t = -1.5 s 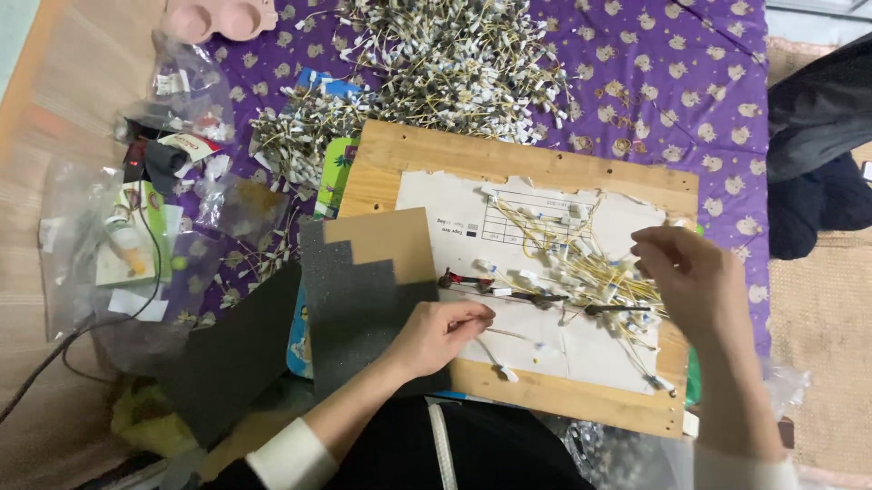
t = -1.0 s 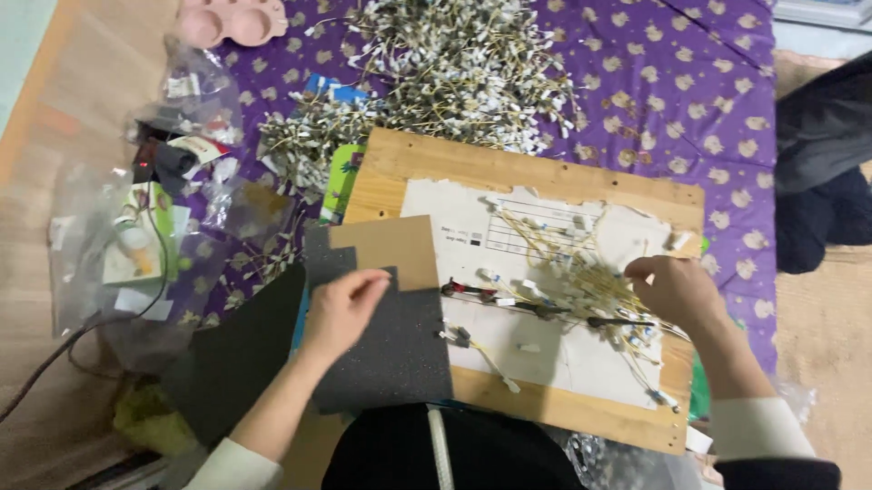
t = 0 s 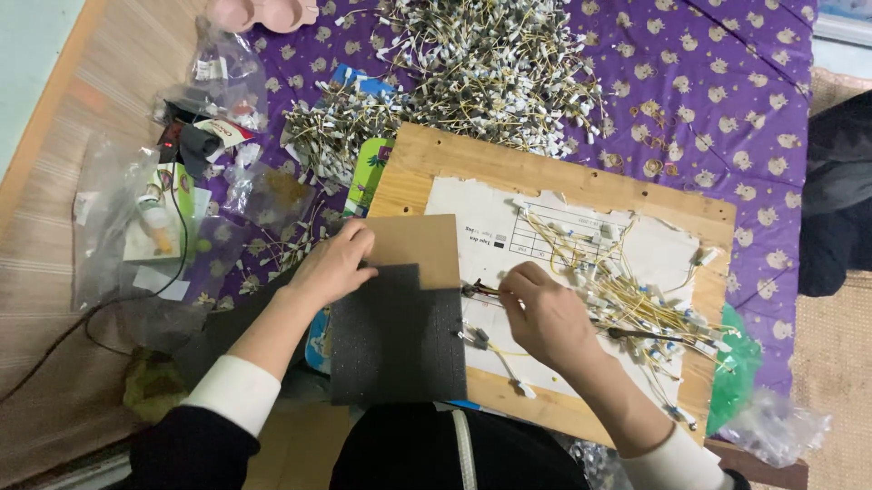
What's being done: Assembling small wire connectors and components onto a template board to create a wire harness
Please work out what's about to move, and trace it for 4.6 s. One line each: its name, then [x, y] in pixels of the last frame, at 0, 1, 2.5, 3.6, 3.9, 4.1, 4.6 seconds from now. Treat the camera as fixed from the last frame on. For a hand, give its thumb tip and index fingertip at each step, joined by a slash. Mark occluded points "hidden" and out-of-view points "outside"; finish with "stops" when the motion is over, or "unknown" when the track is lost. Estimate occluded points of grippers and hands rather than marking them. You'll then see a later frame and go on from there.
yellow wire with white connectors: [501, 294] [504, 291] [514, 316] [501, 352] stops
yellow wire with white connectors: hidden hidden hidden [540, 225] [532, 225] [534, 218] [498, 287]
small gray foam strip: [365, 253] [496, 303] [511, 316] [472, 354] stops
left hand: [375, 276]/[360, 257] [499, 295]/[494, 302] [506, 333]/[501, 265] [465, 323]/[475, 324] [348, 241]/[358, 218] [351, 239]/[353, 218] [353, 244]/[333, 237]
right hand: [504, 294]/[503, 294] [515, 297]/[511, 290] [524, 325]/[522, 327] [549, 245]/[551, 243] [541, 245]/[544, 244] [537, 228]/[537, 221] [496, 286]/[499, 283]

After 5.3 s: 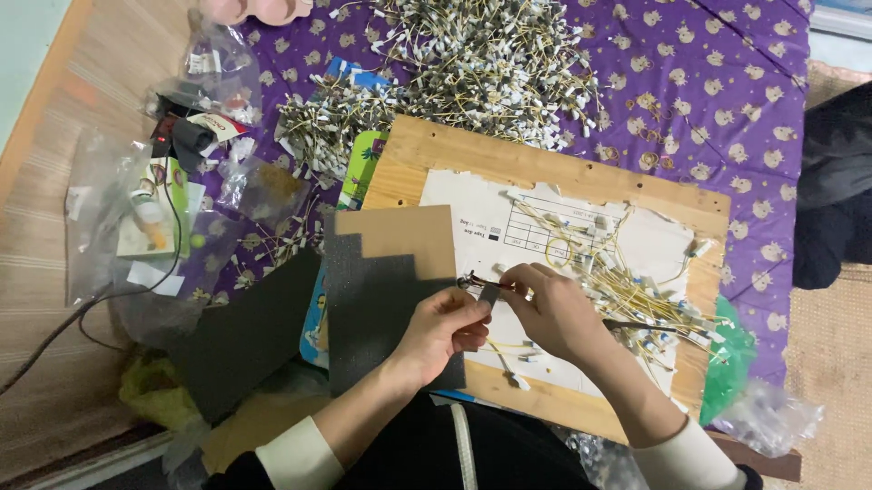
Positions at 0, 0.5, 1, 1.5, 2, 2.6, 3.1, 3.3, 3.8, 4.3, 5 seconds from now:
yellow wire with white connectors: [499, 286] [500, 286] [503, 300] [505, 305] [504, 320] hidden hidden hidden hidden hidden hidden
yellow wire with white connectors: hidden hidden hidden hidden hidden [548, 227] [554, 226] [546, 233] [487, 286] [496, 283] [502, 283]
small gray foam strip: [488, 295] [488, 296] [490, 296] [495, 300] [499, 319] hidden hidden hidden hidden hidden hidden
small gray foam strip: hidden hidden hidden hidden hidden hidden hidden hidden [367, 226] [485, 298] [490, 288]
left hand: [488, 305]/[476, 310] [497, 292]/[486, 316] [472, 261]/[504, 287] [465, 274]/[481, 254] [498, 333]/[512, 302] [341, 255]/[350, 230] [335, 239]/[336, 218] [336, 242]/[322, 235] [374, 233]/[351, 235] [485, 308]/[479, 314] [500, 310]/[488, 330]
right hand: [508, 296]/[505, 286] [510, 292]/[511, 287] [507, 308]/[507, 306] [512, 309]/[509, 315] [511, 337]/[508, 339] [549, 235]/[555, 237] [559, 218]/[560, 212] [553, 218]/[555, 192] [492, 291]/[489, 286] [505, 294]/[503, 283] [506, 282]/[508, 278]

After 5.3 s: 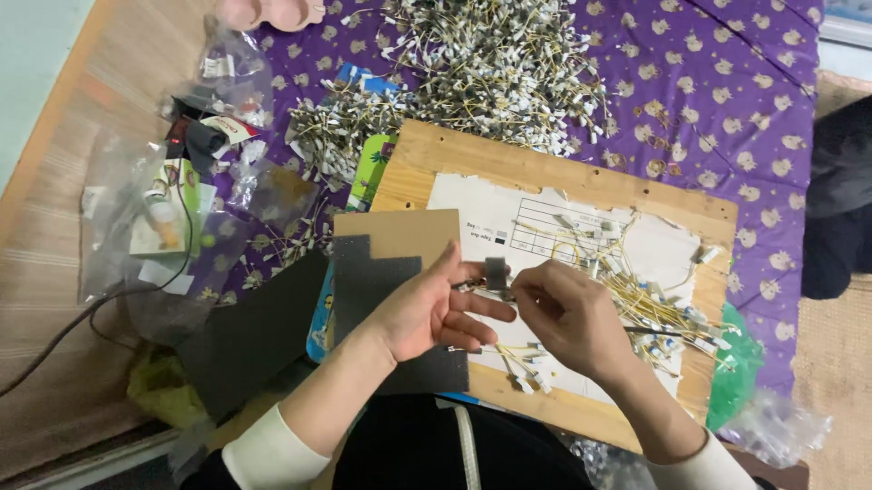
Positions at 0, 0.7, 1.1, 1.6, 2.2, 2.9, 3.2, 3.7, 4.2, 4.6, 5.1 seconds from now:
yellow wire with white connectors: [507, 286] [515, 296] [519, 313] hidden hidden hidden hidden hidden hidden hidden hidden
yellow wire with white connectors: hidden hidden hidden [591, 244] [595, 251] [496, 290] [500, 291] [501, 289] [512, 287] [520, 300] [519, 302]
small gray foam strip: [496, 274] [503, 292] [514, 309] hidden hidden hidden hidden hidden hidden hidden hidden
small gray foam strip: hidden hidden hidden hidden hidden [437, 269] [493, 313] [492, 301] [502, 288] [513, 305] [506, 295]
left hand: [456, 242]/[505, 274] [472, 257]/[490, 242] [515, 323]/[524, 282] [460, 313]/[467, 306] [410, 294]/[424, 264] [438, 287]/[425, 286] [494, 321]/[481, 325] [494, 307]/[483, 313] [490, 300]/[494, 333] [503, 297]/[519, 288] [475, 263]/[504, 264]
right hand: [518, 294]/[514, 284] [523, 310]/[523, 303] [523, 320]/[520, 328] [587, 254]/[591, 248] [601, 255]/[602, 254] [500, 297]/[498, 294] [511, 302]/[502, 290] [512, 301]/[505, 290] [516, 288]/[516, 280] [524, 305]/[524, 300] [527, 312]/[526, 313]

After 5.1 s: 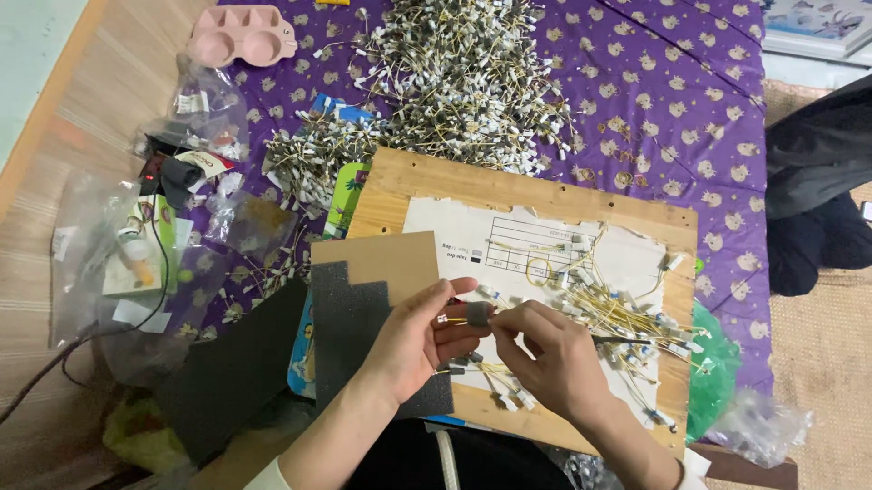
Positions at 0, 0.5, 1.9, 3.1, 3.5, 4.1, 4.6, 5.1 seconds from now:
yellow wire with white connectors: [489, 320] [489, 338] hidden hidden hidden hidden hidden hidden
yellow wire with white connectors: hidden hidden [465, 305] [482, 304] [492, 314] [496, 322] [527, 359] hidden
small gray foam strip: [477, 314] [482, 335] hidden hidden hidden hidden hidden hidden
small gray foam strip: hidden hidden [385, 300] [471, 311] [484, 310] [487, 320] [503, 347] hidden
left hand: [445, 285]/[474, 283] [490, 352]/[495, 295] [382, 312]/[369, 302] [468, 323]/[468, 348] [476, 314]/[490, 309] [476, 322]/[471, 263] [488, 344]/[503, 320] [356, 294]/[367, 272]
right hand: [497, 330]/[495, 331] [497, 338]/[493, 348] [468, 306]/[468, 306] [492, 311]/[489, 303] [501, 321]/[500, 315] [506, 335]/[502, 335] [541, 320]/[532, 320] [572, 261]/[569, 265]

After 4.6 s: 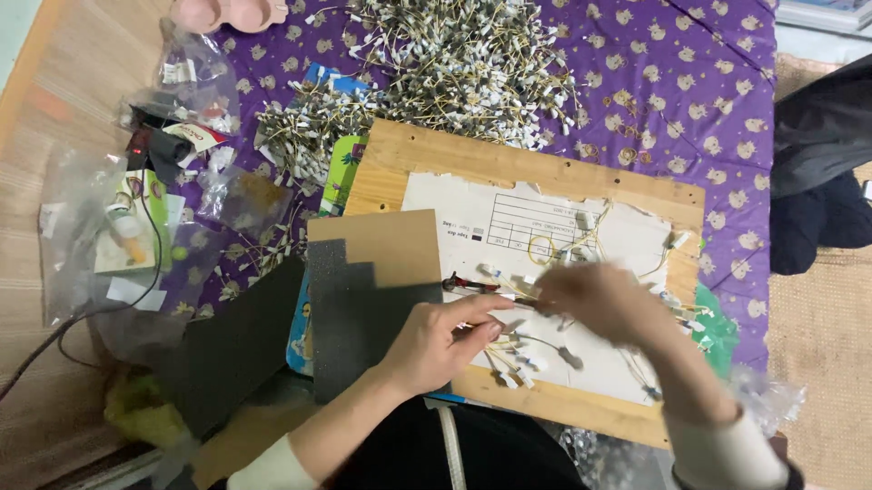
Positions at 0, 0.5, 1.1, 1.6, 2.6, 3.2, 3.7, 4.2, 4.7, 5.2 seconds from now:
yellow wire with white connectors: hidden hidden [599, 232] [613, 237] [528, 271] [470, 282] [476, 283] [478, 284] stops
small gray foam strip: hidden [363, 276] [365, 260] [368, 244] [462, 198] [417, 233] [458, 304] [470, 293] [465, 295] [473, 289]
left hand: [494, 325]/[510, 300] [355, 274]/[365, 250] [360, 295]/[348, 290] [372, 251]/[350, 255] [485, 257]/[450, 220] [440, 266]/[411, 250] [454, 317]/[450, 299] [463, 306]/[463, 305] [465, 292]/[461, 301] [470, 289]/[474, 319]
right hand: [548, 300]/[537, 300] [576, 239]/[573, 243] [587, 228]/[599, 225] [619, 231]/[629, 244] [560, 253]/[603, 186] [477, 285]/[472, 279] [482, 290]/[481, 285] [487, 288]/[482, 284] [488, 288]/[483, 285] [486, 281]/[491, 282]

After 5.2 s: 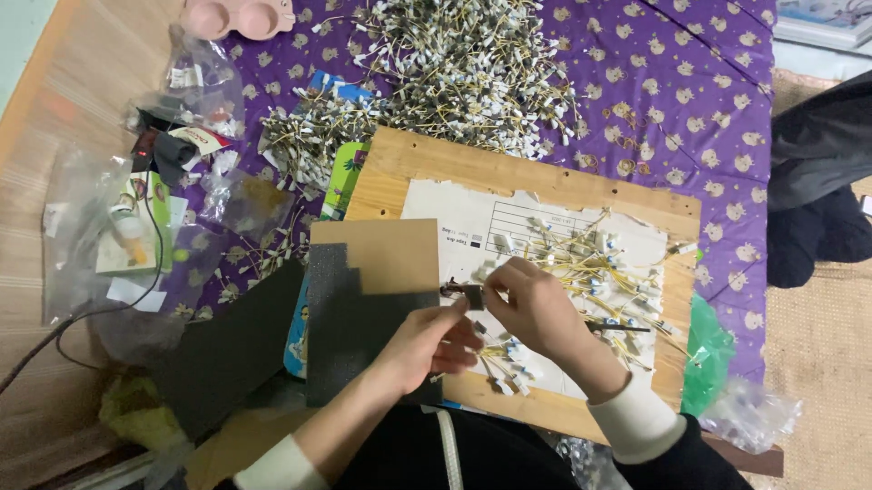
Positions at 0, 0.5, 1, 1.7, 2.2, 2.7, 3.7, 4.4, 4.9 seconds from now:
yellow wire with white connectors: [484, 290] [495, 307] [491, 311] hidden hidden hidden hidden hidden hidden
yellow wire with white connectors: hidden hidden hidden hidden [575, 240] [581, 233] [470, 289] [475, 291] [478, 288]
small gray foam strip: [473, 297] [489, 315] [480, 305] hidden hidden hidden hidden hidden hidden
small gray foam strip: hidden hidden hidden hidden hidden [334, 258] [426, 298] [467, 301] [466, 290]
left hand: [470, 297]/[474, 327] [482, 307]/[491, 298] [453, 269]/[478, 262] [487, 337]/[504, 322] [348, 283]/[354, 253] [346, 276]/[331, 266] [425, 302]/[421, 295] [463, 305]/[460, 305] [463, 307]/[477, 330]
right hand: [486, 289]/[491, 290] [500, 307]/[502, 310] [499, 313]/[496, 317] [583, 262]/[579, 257] [565, 242]/[565, 236] [585, 211]/[579, 196] [474, 295]/[469, 293] [483, 298]/[474, 286] [486, 289]/[486, 288]

